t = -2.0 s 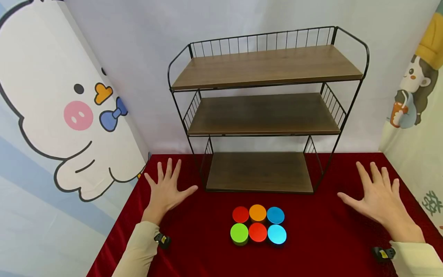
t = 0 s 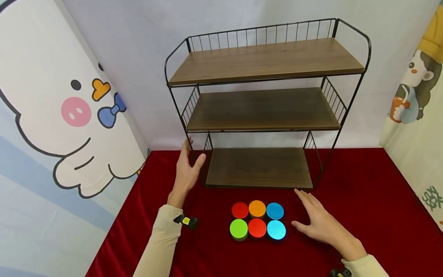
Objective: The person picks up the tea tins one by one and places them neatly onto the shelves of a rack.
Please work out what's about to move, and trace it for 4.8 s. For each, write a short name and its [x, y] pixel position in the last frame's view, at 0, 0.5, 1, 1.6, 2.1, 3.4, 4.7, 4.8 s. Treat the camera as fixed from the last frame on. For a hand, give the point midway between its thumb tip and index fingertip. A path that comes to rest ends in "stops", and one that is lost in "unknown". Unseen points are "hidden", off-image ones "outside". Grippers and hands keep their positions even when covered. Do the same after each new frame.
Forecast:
blue round tea tin: [275, 212] [275, 212] [275, 212] [275, 212] [275, 212] [281, 212] [287, 200] [288, 198]
right hand: [287, 201] [278, 205] [272, 206] [269, 206] [270, 207] [275, 207] [282, 196] [282, 195]

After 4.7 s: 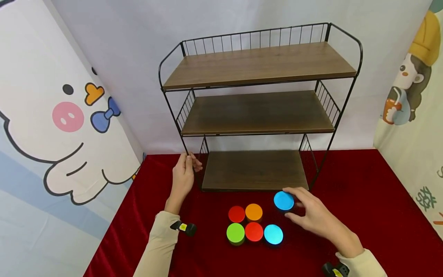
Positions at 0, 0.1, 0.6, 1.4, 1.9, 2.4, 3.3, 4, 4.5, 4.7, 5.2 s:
blue round tea tin: [284, 202] [284, 201] [286, 193] [290, 182] [292, 169] [293, 160] [291, 143] [292, 139] [295, 136] [296, 135] [299, 129]
right hand: [278, 199] [279, 198] [282, 191] [285, 181] [287, 169] [288, 161] [286, 147] [287, 142] [290, 140] [291, 139] [294, 133]

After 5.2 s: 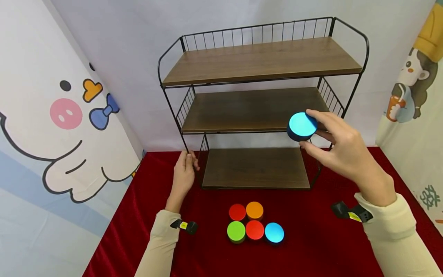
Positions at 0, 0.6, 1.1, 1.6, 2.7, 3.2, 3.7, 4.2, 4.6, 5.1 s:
blue round tea tin: [302, 127] [304, 123] [306, 120] [311, 114] [316, 98] [321, 90] [322, 82] [324, 68] [324, 61] [326, 57]
right hand: [296, 131] [299, 127] [301, 124] [304, 119] [311, 104] [315, 98] [316, 91] [317, 77] [317, 69] [321, 65]

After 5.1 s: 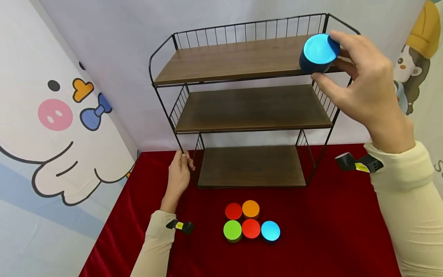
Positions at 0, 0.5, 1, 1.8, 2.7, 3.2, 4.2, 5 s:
right hand: [314, 62] [314, 58] [314, 54] [313, 57] [313, 56] [311, 57] [345, 76] [328, 134]

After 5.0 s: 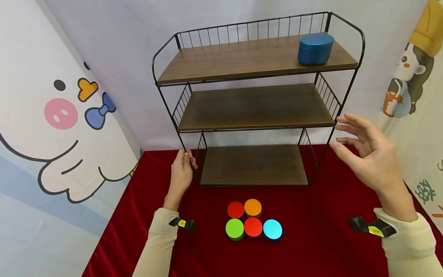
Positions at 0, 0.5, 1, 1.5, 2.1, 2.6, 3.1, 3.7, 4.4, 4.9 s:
right hand: [330, 133] [319, 155] [302, 180] [290, 197] [281, 207] [273, 216] [268, 221] [266, 224] stops

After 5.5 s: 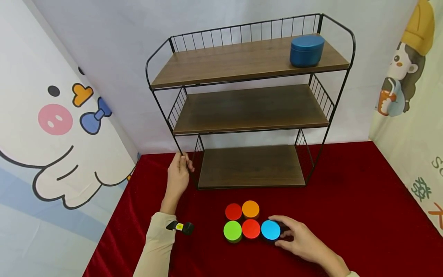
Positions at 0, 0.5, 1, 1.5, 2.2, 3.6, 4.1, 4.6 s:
blue round tea tin: [271, 231] [273, 226] [276, 214] [276, 201] [267, 186] [252, 143] [245, 127] [242, 113]
right hand: [265, 225] [267, 221] [271, 209] [270, 197] [263, 184] [251, 144] [246, 130] [243, 117]

